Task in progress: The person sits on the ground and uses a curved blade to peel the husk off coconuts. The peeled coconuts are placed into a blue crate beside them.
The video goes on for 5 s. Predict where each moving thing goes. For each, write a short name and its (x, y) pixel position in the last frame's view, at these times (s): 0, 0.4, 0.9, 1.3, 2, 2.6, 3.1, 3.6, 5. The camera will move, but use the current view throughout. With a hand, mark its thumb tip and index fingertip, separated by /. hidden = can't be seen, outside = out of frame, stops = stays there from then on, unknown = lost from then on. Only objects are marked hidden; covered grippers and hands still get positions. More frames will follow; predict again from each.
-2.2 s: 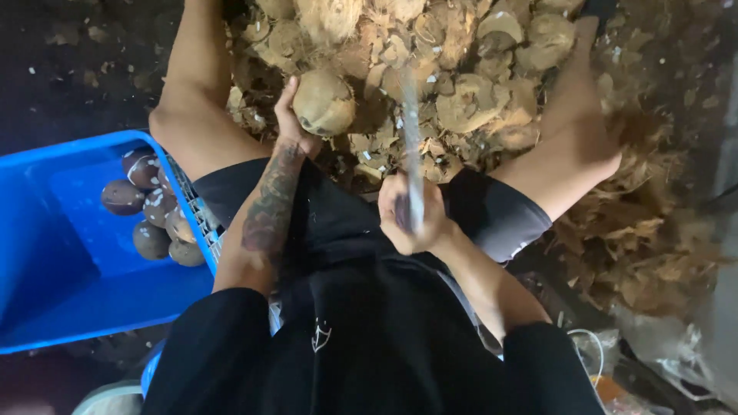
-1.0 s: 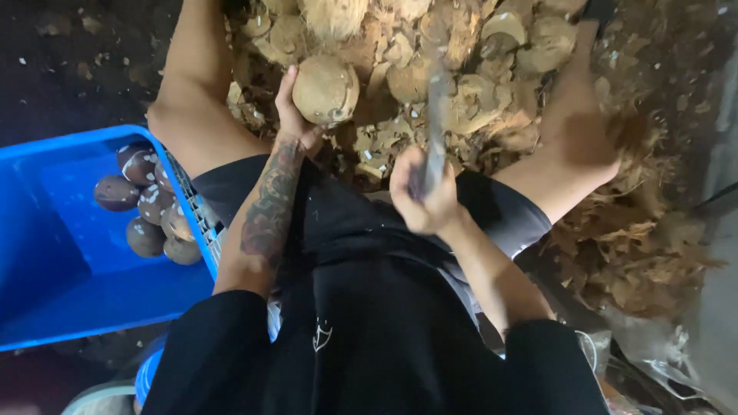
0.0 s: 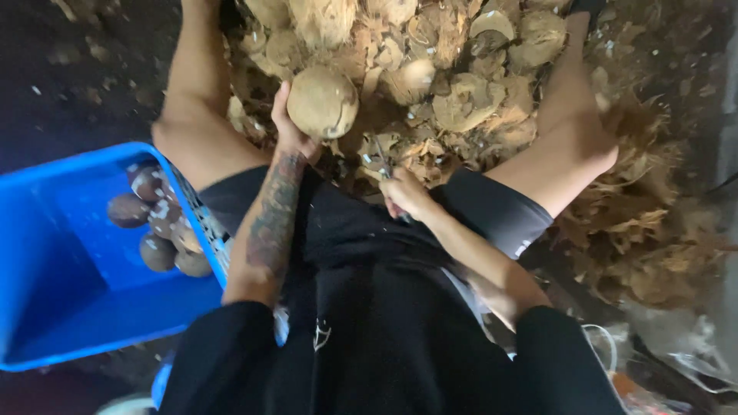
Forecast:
round brown dehusked coconut: (323, 103) (325, 108) (330, 117) (332, 118) (326, 114) (318, 107) (319, 119) (321, 107) (327, 106)
curved steel knife: (383, 161) (431, 189) (454, 129) (397, 171) (364, 144) (392, 164) (426, 112) (345, 127) (359, 113)
left hand: (285, 84)/(313, 76) (293, 87)/(320, 81) (283, 90)/(324, 82) (322, 99)/(333, 91) (305, 94)/(323, 78) (295, 85)/(315, 82) (291, 88)/(316, 84) (283, 80)/(324, 68) (295, 79)/(331, 80)
right hand: (377, 190)/(385, 202) (392, 208)/(399, 215) (385, 216)/(387, 228) (400, 218)/(399, 213) (374, 187)/(379, 183) (353, 167)/(354, 148) (385, 173)/(386, 180) (361, 177)/(367, 164) (366, 165)/(369, 163)

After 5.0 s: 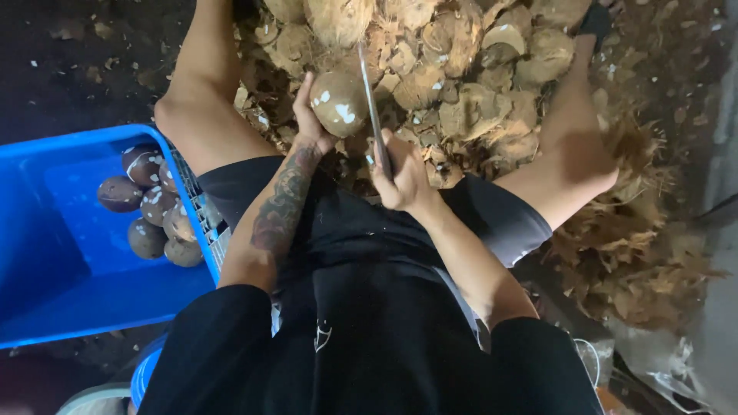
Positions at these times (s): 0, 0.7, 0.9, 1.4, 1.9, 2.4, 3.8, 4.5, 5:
round brown dehusked coconut: (338, 104) (341, 111) (339, 111) (341, 114) (349, 116) (341, 114) (349, 114) (350, 113) (358, 128)
curved steel knife: (372, 113) (364, 128) (395, 116) (392, 133) (379, 123) (378, 119) (351, 125) (406, 91) (375, 117)
left hand: (309, 74)/(344, 78) (321, 82)/(345, 85) (310, 81)/(343, 78) (309, 82)/(344, 77) (330, 87)/(348, 84) (325, 82)/(347, 84) (323, 86)/(347, 84) (318, 78)/(351, 77) (341, 97)/(360, 91)
right hand: (375, 165)/(379, 164) (379, 166)/(377, 147) (392, 152)/(389, 151) (384, 155)/(380, 155) (375, 160)/(375, 153) (376, 152)/(379, 145) (363, 165)/(373, 151) (406, 114)/(401, 135) (377, 139)/(383, 145)

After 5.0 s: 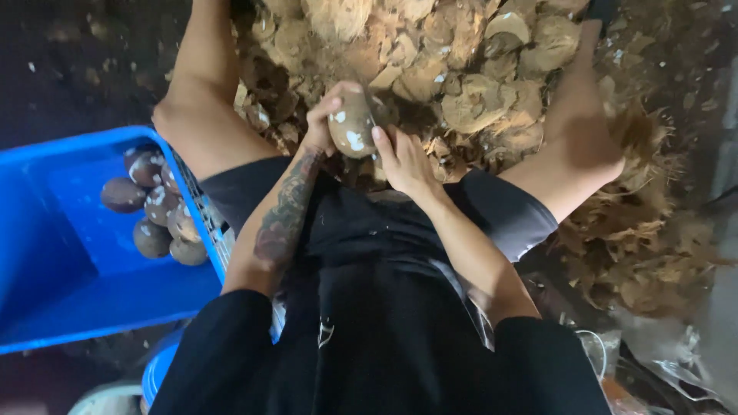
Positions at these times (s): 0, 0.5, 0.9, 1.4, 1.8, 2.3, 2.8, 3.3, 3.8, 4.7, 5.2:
round brown dehusked coconut: (357, 123) (348, 124) (354, 119) (350, 120) (340, 107) (341, 111) (351, 122) (350, 125) (335, 102) (352, 109) (344, 114)
curved steel knife: (374, 113) (403, 90) (391, 109) (400, 103) (349, 128) (354, 134) (367, 125) (365, 141) (371, 118) (375, 114) (362, 119)
left hand: (339, 92)/(358, 85) (323, 88)/(359, 85) (343, 78)/(367, 97) (324, 87)/(355, 85) (315, 82)/(338, 80) (312, 81)/(337, 79) (341, 85)/(359, 95) (336, 88)/(357, 98) (298, 77)/(330, 71) (330, 84)/(350, 85) (319, 83)/(347, 82)
right hand: (376, 135)/(383, 141) (398, 116)/(399, 126) (371, 131)/(381, 148) (385, 117)/(381, 148) (360, 173)/(374, 149) (363, 176)/(372, 147) (374, 176)/(381, 143) (373, 189)/(379, 152) (368, 181)/(382, 143) (377, 160)/(392, 132) (363, 168)/(378, 134)

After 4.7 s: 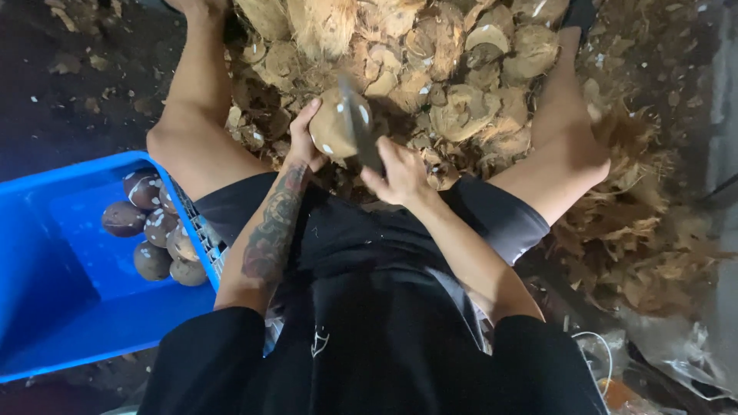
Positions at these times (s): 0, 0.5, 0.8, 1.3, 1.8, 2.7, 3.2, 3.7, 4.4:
round brown dehusked coconut: (340, 122) (332, 127) (340, 134) (324, 128) (328, 126) (337, 124) (333, 124) (332, 125) (320, 116)
curved steel knife: (359, 124) (345, 129) (387, 105) (398, 93) (395, 93) (342, 154) (364, 129) (482, 42) (487, 56)
left hand: (317, 99)/(337, 99) (306, 99)/(335, 97) (321, 93)/(342, 98) (277, 99)/(327, 86) (296, 96)/(337, 87) (312, 97)/(333, 97) (315, 100)/(335, 100) (310, 100)/(334, 102) (292, 98)/(309, 90)
right hand: (365, 170)/(379, 142) (351, 177)/(365, 145) (382, 130)/(388, 136) (390, 129)/(395, 131) (391, 123)/(393, 136) (354, 195)/(372, 165) (365, 159)/(379, 154) (441, 77)/(471, 70) (417, 57)/(426, 50)

